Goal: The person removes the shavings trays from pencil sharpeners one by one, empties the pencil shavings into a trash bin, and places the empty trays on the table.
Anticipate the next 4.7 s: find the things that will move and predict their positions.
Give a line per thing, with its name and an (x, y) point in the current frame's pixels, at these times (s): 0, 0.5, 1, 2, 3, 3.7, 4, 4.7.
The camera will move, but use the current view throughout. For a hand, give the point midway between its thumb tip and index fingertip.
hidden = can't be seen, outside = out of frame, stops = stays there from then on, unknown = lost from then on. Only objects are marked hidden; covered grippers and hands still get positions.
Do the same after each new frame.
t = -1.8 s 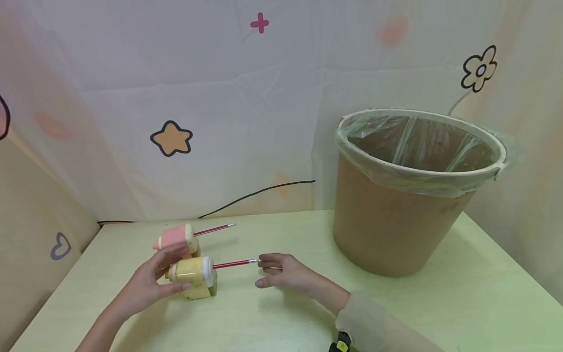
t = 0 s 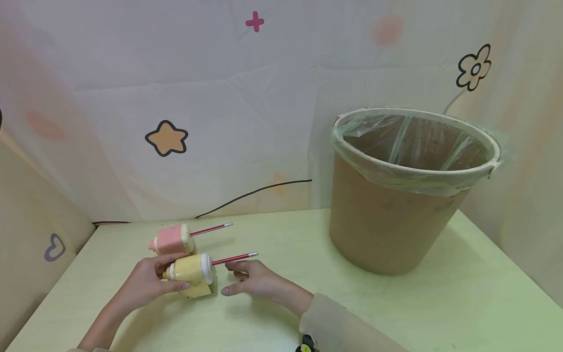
right hand: (230, 270) (223, 269) (220, 268) (217, 271) (222, 274) (222, 274) stops

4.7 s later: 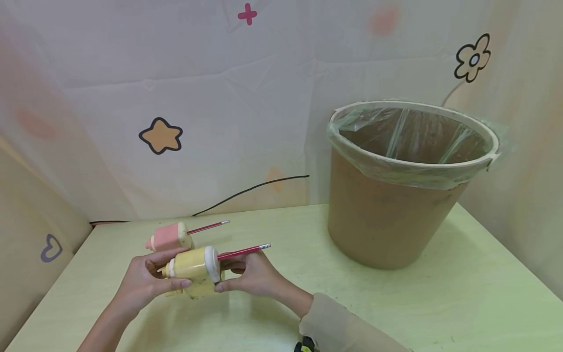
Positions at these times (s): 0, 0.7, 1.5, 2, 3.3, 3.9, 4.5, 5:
yellow pencil sharpener with red pencil: (194, 270) (193, 267) (193, 269) (193, 271) (183, 267) (182, 271) (185, 275) (185, 280)
clear yellow shavings tray: (217, 279) (217, 276) (219, 275) (221, 276) (227, 271) (234, 274) (238, 284) (240, 287)
left hand: (199, 259) (199, 256) (199, 259) (199, 260) (189, 254) (187, 260) (189, 265) (190, 269)
right hand: (222, 269) (224, 265) (226, 266) (227, 267) (244, 259) (250, 262) (255, 271) (257, 274)

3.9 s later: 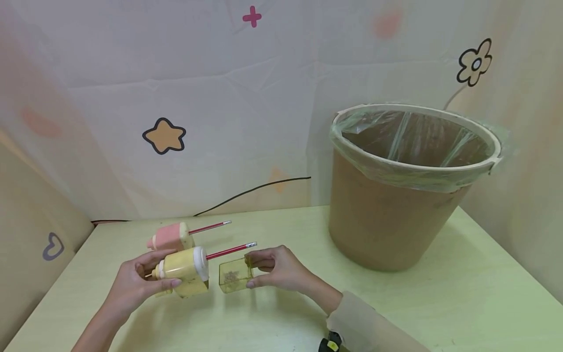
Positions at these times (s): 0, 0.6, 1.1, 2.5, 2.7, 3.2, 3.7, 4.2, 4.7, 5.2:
yellow pencil sharpener with red pencil: (184, 271) (186, 275) (187, 280) (190, 286) stops
clear yellow shavings tray: (236, 275) (240, 284) (242, 288) (243, 287) (244, 286) (242, 277) (244, 257) (248, 236) (258, 210) (277, 185)
left hand: (189, 260) (191, 265) (192, 269) (195, 273) stops
right hand: (251, 263) (256, 272) (258, 275) (259, 274) (259, 273) (260, 264) (261, 247) (267, 228) (277, 206) (298, 183)

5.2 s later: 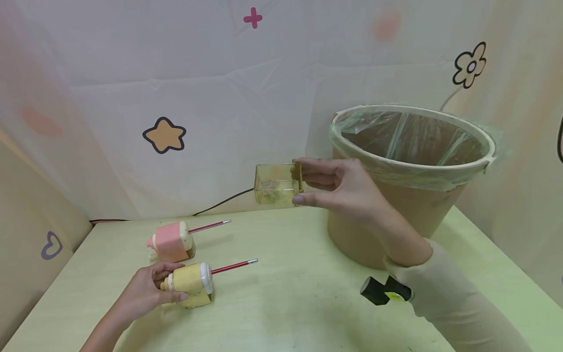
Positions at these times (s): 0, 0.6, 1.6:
clear yellow shavings tray: (278, 184) (310, 151) (373, 111)
right hand: (298, 181) (327, 151) (388, 115)

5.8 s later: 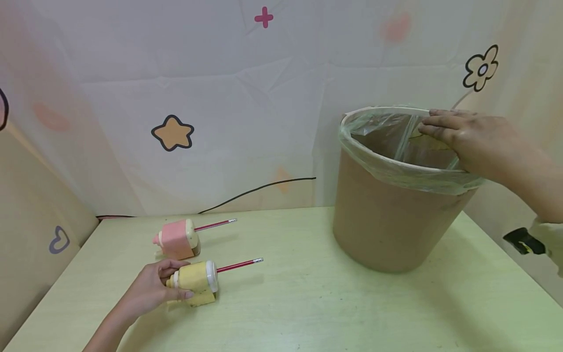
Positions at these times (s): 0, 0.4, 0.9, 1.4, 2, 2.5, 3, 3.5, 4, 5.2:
clear yellow shavings tray: (430, 140) (433, 138) (441, 129) (447, 124) (452, 120) (451, 120) (431, 135) (402, 155) (373, 168) (306, 217)
right hand: (437, 140) (437, 137) (451, 132) (444, 124) (459, 120) (460, 123) (442, 139) (420, 158) (390, 173) (323, 218)

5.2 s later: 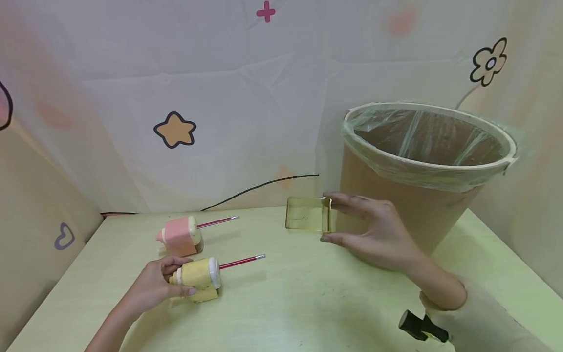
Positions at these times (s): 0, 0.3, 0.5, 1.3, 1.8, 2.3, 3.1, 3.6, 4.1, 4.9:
clear yellow shavings tray: (308, 215) (295, 224) (290, 231) (269, 258) (259, 273) (251, 283) (244, 292) stops
right hand: (325, 216) (312, 225) (305, 230) (283, 253) (274, 264) (267, 273) (259, 282) (258, 286) (259, 287) (266, 283)

